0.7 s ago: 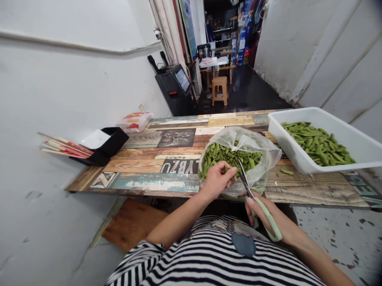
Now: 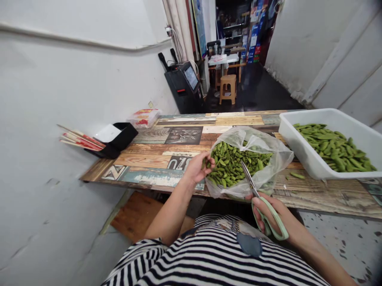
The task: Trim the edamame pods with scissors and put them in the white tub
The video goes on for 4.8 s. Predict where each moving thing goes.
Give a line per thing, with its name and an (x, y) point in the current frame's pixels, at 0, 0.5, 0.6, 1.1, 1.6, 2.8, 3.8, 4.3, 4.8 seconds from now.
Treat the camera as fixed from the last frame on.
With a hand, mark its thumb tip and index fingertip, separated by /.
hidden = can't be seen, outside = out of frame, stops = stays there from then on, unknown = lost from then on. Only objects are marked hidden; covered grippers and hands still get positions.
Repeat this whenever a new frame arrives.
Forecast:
scissors with pale green handles: (259, 199) (263, 201) (263, 201) (263, 199) (262, 200) (275, 202) (287, 197) (290, 202) (291, 191)
handful of edamame pods: (208, 164) (226, 161) (229, 165) (238, 164) (244, 170) hidden hidden hidden hidden
left hand: (212, 154)/(211, 159) (231, 163)/(231, 162) (236, 167)/(236, 169) (244, 167)/(239, 169) (249, 168)/(242, 170) (231, 200)/(234, 183) (246, 201)/(245, 195) (255, 155)/(258, 145) (249, 167)/(259, 168)
right hand: (250, 197)/(250, 207) (251, 201)/(251, 207) (251, 202)/(253, 210) (253, 199)/(250, 204) (254, 196)/(257, 213) (265, 201)/(260, 197) (276, 195)/(276, 189) (278, 199)/(274, 192) (279, 189)/(276, 183)

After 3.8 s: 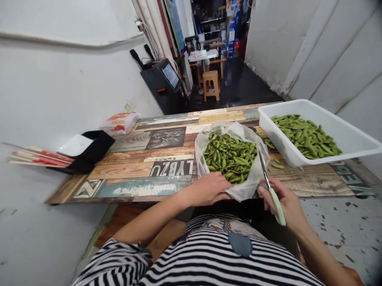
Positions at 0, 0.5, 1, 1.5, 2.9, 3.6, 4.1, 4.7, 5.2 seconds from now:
scissors with pale green handles: (270, 189) (271, 194) (272, 184) (266, 189) (263, 181) (265, 189) (259, 187) (262, 184) (263, 191)
handful of edamame pods: hidden hidden hidden (236, 146) (223, 148) (243, 154) (234, 154) (226, 156) (236, 157)
left hand: (231, 200)/(230, 193) (237, 151)/(240, 141) (231, 164)/(241, 164) (240, 149)/(240, 147) (229, 147)/(221, 147) (247, 156)/(243, 156) (244, 155)/(236, 156) (234, 152)/(229, 153) (240, 160)/(240, 160)
right hand: (259, 189)/(260, 182) (260, 194)/(257, 186) (260, 183)/(258, 177) (259, 189)/(250, 186) (255, 181)/(253, 187) (258, 187)/(253, 191) (251, 186)/(251, 198) (252, 183)/(252, 191) (254, 189)/(251, 194)

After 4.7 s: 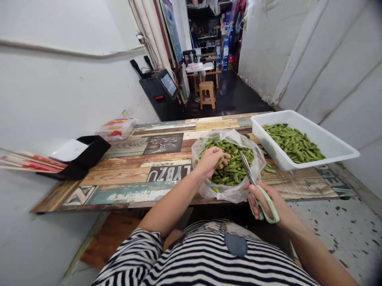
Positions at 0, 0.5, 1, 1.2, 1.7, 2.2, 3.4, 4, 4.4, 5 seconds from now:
scissors with pale green handles: (255, 186) (256, 192) (254, 190) (252, 190) (253, 189) (257, 187) (251, 193) (251, 187) (251, 187) (263, 190)
handful of edamame pods: (222, 160) (231, 162) (230, 165) (232, 165) (236, 166) (235, 152) (231, 167) (238, 162) (233, 167) (243, 153)
left hand: (229, 157)/(225, 158) (235, 165)/(235, 164) (235, 162)/(233, 163) (234, 158)/(230, 158) (240, 163)/(232, 164) (238, 157)/(236, 155) (238, 172)/(230, 173) (238, 156)/(229, 161) (234, 160)/(228, 163) (245, 159)/(243, 160)
right hand: (246, 185)/(247, 194) (248, 191)/(245, 196) (246, 190)/(242, 195) (247, 188)/(241, 194) (244, 186)/(246, 199) (252, 185)/(251, 193) (242, 194)/(248, 203) (247, 184)/(239, 191) (244, 184)/(243, 192) (256, 188)/(255, 201)

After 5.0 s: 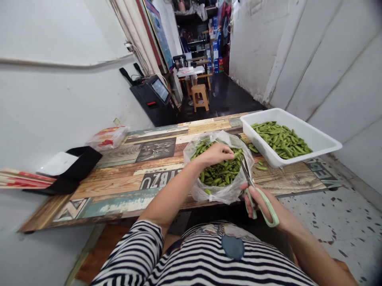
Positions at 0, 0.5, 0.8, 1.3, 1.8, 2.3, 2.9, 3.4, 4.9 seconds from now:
scissors with pale green handles: (252, 188) (244, 186) (243, 186) (242, 187) (253, 204) (254, 192) (245, 191) stops
handful of edamame pods: (233, 153) (226, 162) (215, 163) (219, 166) (276, 115) hidden hidden hidden hidden
handful of edamame pods: hidden hidden hidden hidden hidden (221, 157) (225, 166) (229, 165) (228, 166)
left hand: (235, 158)/(234, 160) (232, 165)/(225, 167) (226, 154)/(221, 158) (222, 158)/(222, 159) (278, 100)/(275, 108) (220, 161)/(223, 160) (229, 170)/(227, 169) (233, 165)/(227, 164) (234, 168)/(228, 174)
right hand: (246, 187)/(246, 199) (235, 187)/(241, 197) (239, 184)/(232, 190) (232, 184)/(233, 192) (246, 202)/(242, 207) (248, 191)/(242, 193) (235, 191)/(239, 201) (237, 187)/(233, 196) (234, 190)/(240, 202)

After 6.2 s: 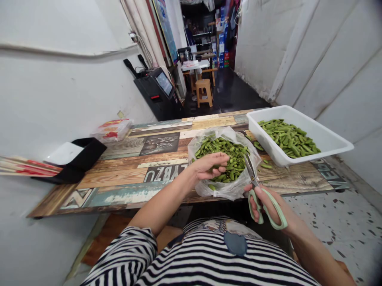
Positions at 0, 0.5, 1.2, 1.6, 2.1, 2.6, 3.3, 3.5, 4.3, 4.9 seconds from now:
scissors with pale green handles: (258, 189) (254, 192) (252, 194) (250, 189) (245, 187) (243, 186) (257, 189) (256, 192) (252, 195) (250, 188)
handful of edamame pods: (218, 167) (229, 163) (230, 165) (229, 164) (224, 156) (228, 157) (230, 164) (229, 172) (227, 164) (222, 163)
left hand: (232, 158)/(226, 161) (231, 166)/(232, 168) (238, 169)/(233, 172) (236, 170)/(234, 168) (228, 151)/(229, 152) (230, 152)/(224, 157) (234, 166)/(230, 167) (240, 177)/(231, 178) (232, 165)/(228, 167) (230, 159)/(225, 162)
right hand: (252, 185)/(245, 189) (246, 192)/(242, 195) (243, 195)/(241, 196) (242, 191)/(243, 195) (241, 184)/(235, 191) (237, 184)/(234, 193) (250, 187)/(245, 192) (247, 192)/(244, 195) (244, 195)/(241, 198) (241, 189)/(237, 192)

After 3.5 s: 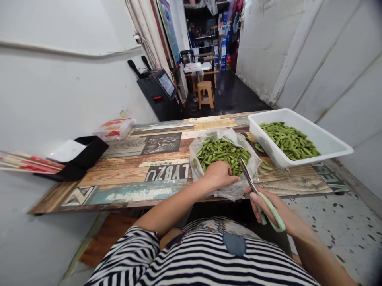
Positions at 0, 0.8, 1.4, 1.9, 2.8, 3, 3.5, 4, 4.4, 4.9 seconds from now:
scissors with pale green handles: (257, 193) (253, 196) (251, 189) (246, 189) stops
handful of edamame pods: (230, 172) (228, 165) (223, 163) (230, 167) (222, 176) (224, 167) (225, 167) (228, 169) (205, 150) (217, 157)
left hand: (241, 178)/(231, 179) (233, 166)/(230, 168) (232, 159)/(226, 163) (233, 162)/(229, 166) (220, 177)/(222, 176) (228, 168)/(227, 169) (231, 167)/(225, 171) (231, 166)/(227, 167) (212, 153)/(211, 152) (225, 160)/(222, 163)
right hand: (248, 192)/(245, 196) (245, 196)/(242, 199) (242, 190)/(238, 193) (237, 188)/(239, 198) (241, 193)/(237, 194) (242, 194)/(237, 193) (239, 194)/(241, 201) (236, 189)/(242, 202) (241, 189)/(237, 191) (239, 191)/(236, 197)

